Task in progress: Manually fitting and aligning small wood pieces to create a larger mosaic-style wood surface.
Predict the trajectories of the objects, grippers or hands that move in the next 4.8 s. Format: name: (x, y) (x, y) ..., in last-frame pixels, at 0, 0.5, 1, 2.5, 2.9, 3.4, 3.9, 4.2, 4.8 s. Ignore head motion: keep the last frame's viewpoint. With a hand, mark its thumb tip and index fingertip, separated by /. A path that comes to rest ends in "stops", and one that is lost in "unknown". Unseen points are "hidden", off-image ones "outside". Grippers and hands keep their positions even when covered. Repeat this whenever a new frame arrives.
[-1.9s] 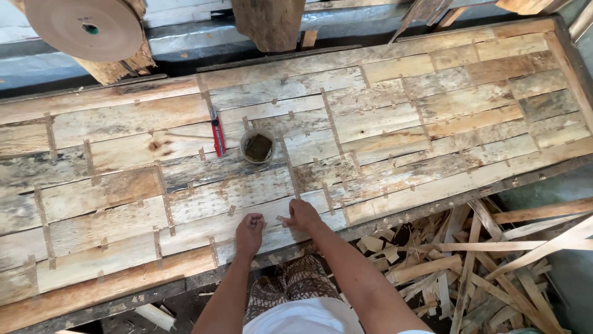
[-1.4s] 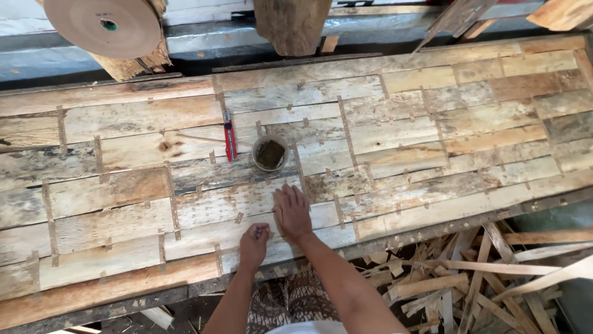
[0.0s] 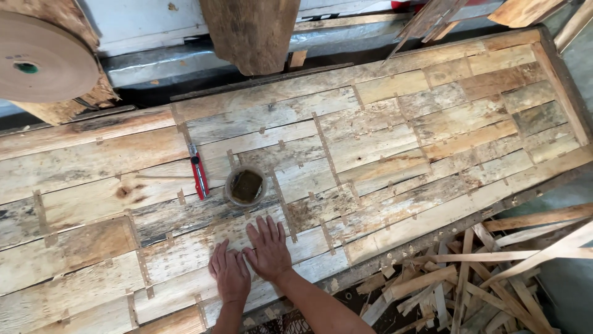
small round cup with sponge: (246, 186) (246, 186) (246, 186) (329, 221) (336, 219) stops
short piece of brown paper tape: hidden hidden (239, 265) (311, 236) (346, 229) (341, 228) (324, 226) stops
left hand: (240, 255)/(237, 252) (242, 254)/(239, 251) (246, 254)/(246, 254) (316, 235)/(314, 237) (345, 228)/(342, 225) (339, 231)/(336, 227) (328, 230)/(316, 218) stops
right hand: (246, 250)/(251, 226) (250, 249)/(253, 224) (266, 207)/(270, 192) (345, 219)/(343, 216) (355, 225)/(351, 216) (347, 226)/(346, 225) (331, 224)/(333, 224) stops

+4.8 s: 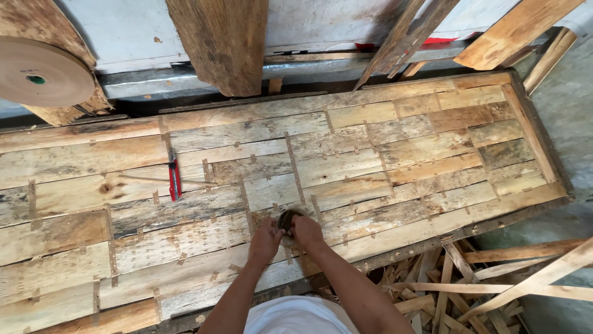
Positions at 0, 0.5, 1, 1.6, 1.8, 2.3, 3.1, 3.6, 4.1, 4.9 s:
short piece of brown paper tape: (283, 230) (283, 228) hidden hidden hidden hidden hidden hidden hidden (326, 180)
left hand: (283, 231)/(276, 223) (280, 227)/(275, 220) (277, 226)/(273, 221) (332, 205)/(332, 199) (332, 207)/(329, 194) (326, 207)/(321, 193) stops
right hand: (292, 228)/(295, 226) (291, 231)/(292, 226) (289, 230)/(291, 232) (340, 195)/(342, 194) (339, 190)/(342, 190) (330, 181)/(332, 182) (328, 181)/(329, 182) (327, 181)/(328, 182) (327, 181)/(327, 180) (325, 178)/(334, 179)

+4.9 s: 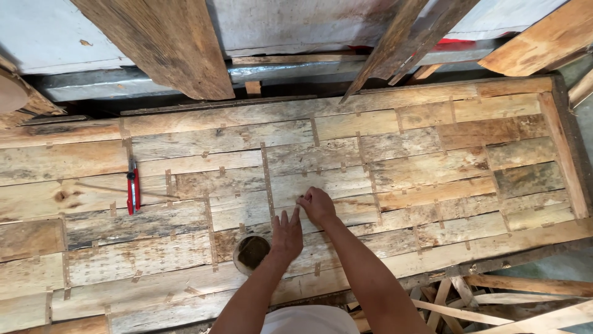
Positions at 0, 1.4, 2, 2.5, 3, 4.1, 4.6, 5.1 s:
right hand: (297, 200)/(308, 201) (296, 206)/(309, 198) (297, 209)/(309, 198) (295, 206)/(310, 197) (295, 198)/(310, 197) (279, 180)/(284, 161) (280, 181)/(283, 163) (352, 186)/(361, 175)

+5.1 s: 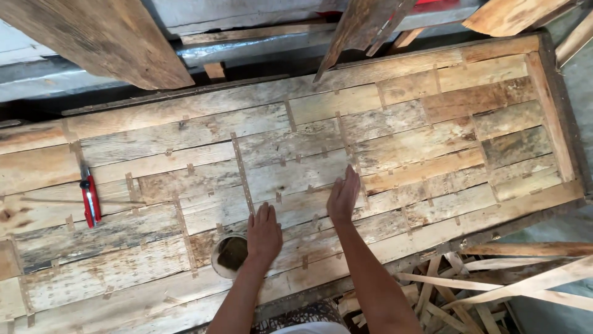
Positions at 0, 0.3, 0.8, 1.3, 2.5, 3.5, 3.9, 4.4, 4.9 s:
left hand: (278, 226)/(270, 207) (280, 229)/(268, 208) (258, 215)/(252, 204) (171, 235)/(161, 225) (157, 216)/(128, 206) (151, 238)/(112, 232) (154, 232)/(117, 223) (174, 216)/(140, 201) (276, 160)/(256, 136)
right hand: (337, 178)/(346, 165) (297, 198)/(308, 179) (296, 198)/(303, 179) (233, 192)/(247, 167) (156, 185)/(162, 154) (155, 186)/(158, 155) (255, 190)/(274, 165) (262, 194)/(283, 169) (270, 192)/(288, 165)

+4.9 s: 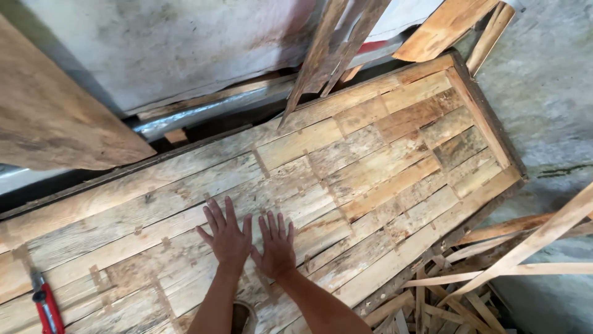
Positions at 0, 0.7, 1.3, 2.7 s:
red utility knife: (46, 304) (46, 304) (36, 300) (353, 164)
left hand: (250, 215)/(226, 196) (184, 245)/(164, 235) (53, 315)/(17, 316) (310, 209)/(281, 192)
right hand: (251, 248)/(263, 216) (246, 254)/(254, 223) (245, 246)/(254, 217) (358, 175)/(364, 163)

